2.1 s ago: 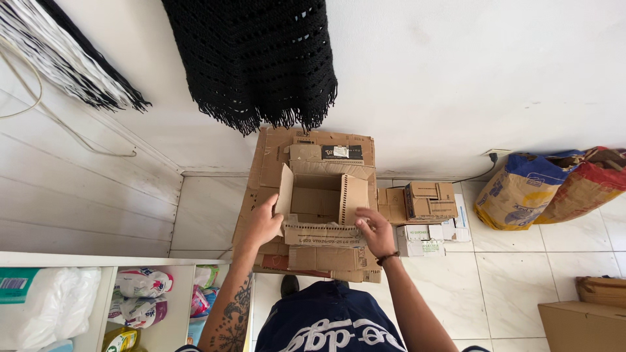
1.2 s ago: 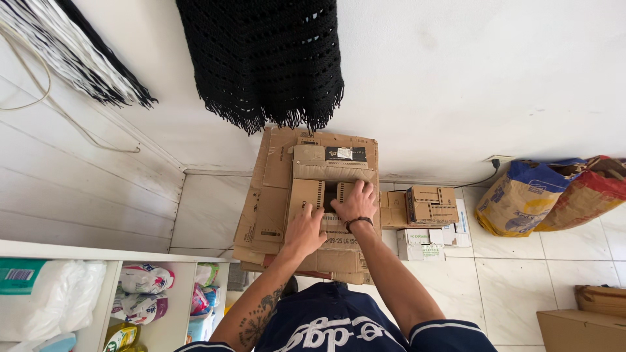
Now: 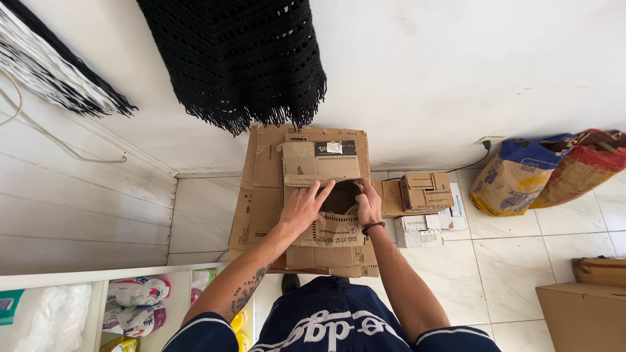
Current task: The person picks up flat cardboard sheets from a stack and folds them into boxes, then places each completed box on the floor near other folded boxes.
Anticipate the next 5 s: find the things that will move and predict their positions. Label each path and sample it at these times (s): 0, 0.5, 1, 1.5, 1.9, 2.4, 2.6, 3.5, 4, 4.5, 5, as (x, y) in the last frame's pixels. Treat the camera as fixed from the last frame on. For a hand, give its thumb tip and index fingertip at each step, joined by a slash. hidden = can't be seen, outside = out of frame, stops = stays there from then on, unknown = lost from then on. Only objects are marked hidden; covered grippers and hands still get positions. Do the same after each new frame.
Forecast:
brown cardboard box with dashed stripes: (326, 208) (325, 208) (323, 206) (323, 205) (320, 229) (340, 251) (382, 268) (551, 333) (549, 231) (474, 172) (440, 183)
left hand: (320, 219)/(332, 183) (320, 217)/(322, 200) (310, 209)/(281, 187) (270, 201)/(276, 202) (266, 226)/(278, 216) (289, 240)/(298, 224) (335, 250)/(342, 232) (517, 298)/(502, 275) (521, 210)/(503, 199) (461, 168)/(449, 168) (422, 184)/(416, 183)
right hand: (357, 196)/(353, 180) (356, 192)/(356, 178) (335, 195)/(366, 179) (358, 201)/(359, 198) (361, 235)/(360, 208) (369, 277)/(381, 242) (413, 306)/(426, 271) outside (592, 260)/(585, 241) (503, 178)/(492, 168) (467, 185)/(458, 178)

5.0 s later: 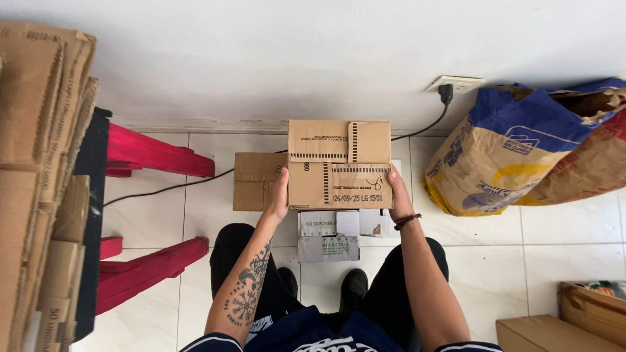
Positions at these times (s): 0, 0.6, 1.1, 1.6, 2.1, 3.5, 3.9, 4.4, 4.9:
left hand: (291, 167)/(297, 162) (289, 169)/(295, 157) (292, 171)/(296, 158) (283, 170)/(288, 159) (278, 167)/(291, 153) outside outside outside outside
right hand: (388, 171)/(381, 155) (384, 172)/(377, 157) (378, 174)/(372, 157) (391, 175)/(384, 154) (442, 190)/(426, 161) outside outside outside (43, 337)/(9, 236)

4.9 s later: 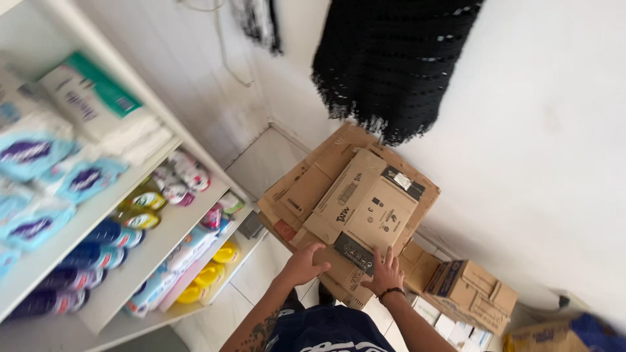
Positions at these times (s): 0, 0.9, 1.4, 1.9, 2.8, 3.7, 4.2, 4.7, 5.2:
Tatin cardboard box with black flaps: (366, 211) (352, 211) (336, 222) (348, 221) (346, 213) (349, 219) (350, 206) stops
left hand: (330, 264)/(324, 247) (309, 219)/(310, 205) (308, 169)/(315, 176) (332, 166)/(341, 151) (342, 167)/(367, 165) (340, 179)/(370, 179) (333, 161)/(361, 160) (325, 167)/(352, 171) (331, 173)/(359, 164)
right hand: (360, 286)/(376, 246) (339, 268)/(359, 264) (365, 267)/(367, 266) (375, 253)/(387, 245) (333, 256)/(372, 228) (367, 235)/(380, 220) (332, 274)/(355, 240) (346, 251)/(357, 232) (344, 248)/(350, 228)

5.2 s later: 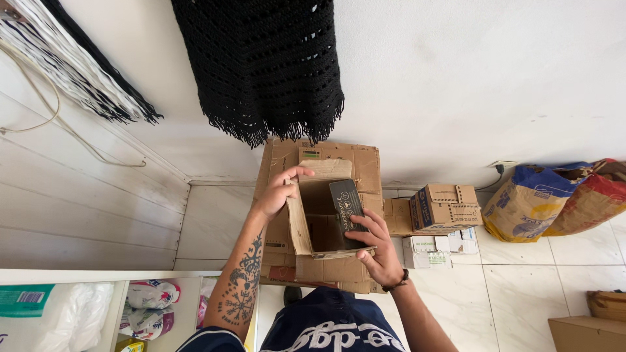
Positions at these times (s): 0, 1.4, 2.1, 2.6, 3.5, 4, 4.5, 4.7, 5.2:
Tatin cardboard box with black flaps: (328, 215) (333, 221) (335, 222) (333, 224) (333, 199) (339, 212) (337, 220) (339, 222) (329, 221)
left hand: (296, 199)/(313, 174) (326, 198)/(324, 170) (319, 205)/(322, 202) (316, 210)/(312, 173) (314, 219)/(303, 189) (308, 255)/(311, 224) (322, 220)/(310, 188) (317, 220)/(329, 195) (305, 200)/(319, 186)
right hand: (356, 256)/(346, 234) (343, 204)/(351, 186) (334, 206)/(355, 200) (347, 201)/(360, 180) (371, 223)/(371, 197) (346, 239)/(365, 207) (345, 258)/(363, 218) (349, 254)/(354, 237) (342, 263)/(352, 261)

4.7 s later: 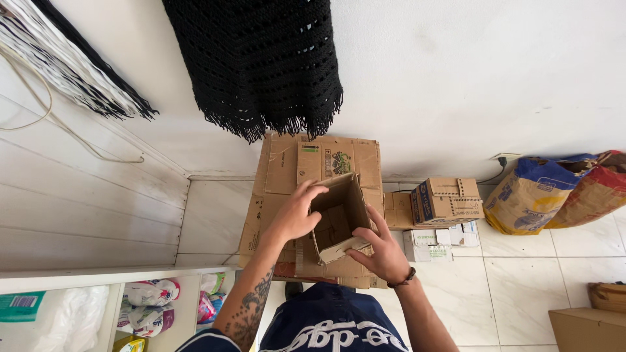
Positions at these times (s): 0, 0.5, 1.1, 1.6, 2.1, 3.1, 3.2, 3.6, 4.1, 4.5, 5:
left hand: (317, 217)/(328, 191) (304, 196)/(318, 181) (308, 202)/(325, 182) (325, 193)/(332, 172) (331, 201)/(318, 170) (330, 195)/(333, 168) (328, 195)/(332, 169) (321, 191)/(328, 170) (321, 190)/(328, 180) (319, 188)/(321, 199) (318, 200)/(331, 204)
right hand: (348, 250)/(354, 233) (342, 259)/(351, 258) (343, 246)/(353, 243) (340, 221)/(356, 206) (330, 211)/(354, 184) (342, 207)/(357, 186) (342, 206)/(356, 187) (342, 205)/(354, 186) (351, 200)/(356, 183) (362, 199)/(357, 181) (341, 192)/(352, 180)

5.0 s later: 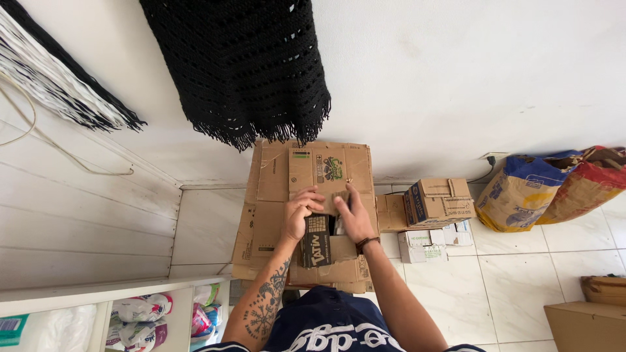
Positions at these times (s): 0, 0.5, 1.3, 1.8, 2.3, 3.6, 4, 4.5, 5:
Tatin cardboard box with black flaps: (329, 230) (326, 229) (314, 217) (314, 230) (306, 249) outside (614, 318) (621, 244) (595, 227)
left hand: (311, 206)/(323, 210) (302, 199)/(304, 193) (280, 215)/(297, 214) (270, 224)/(285, 220) (253, 223)/(275, 221) (543, 315)/(531, 306) (588, 257)/(568, 252) (582, 199)/(579, 203) (560, 177)/(548, 176)
right hand: (332, 197)/(343, 185) (332, 215)/(345, 187) (346, 226)/(348, 208) (351, 234)/(378, 204) (357, 249)/(345, 243) outside outside outside outside/(611, 247)

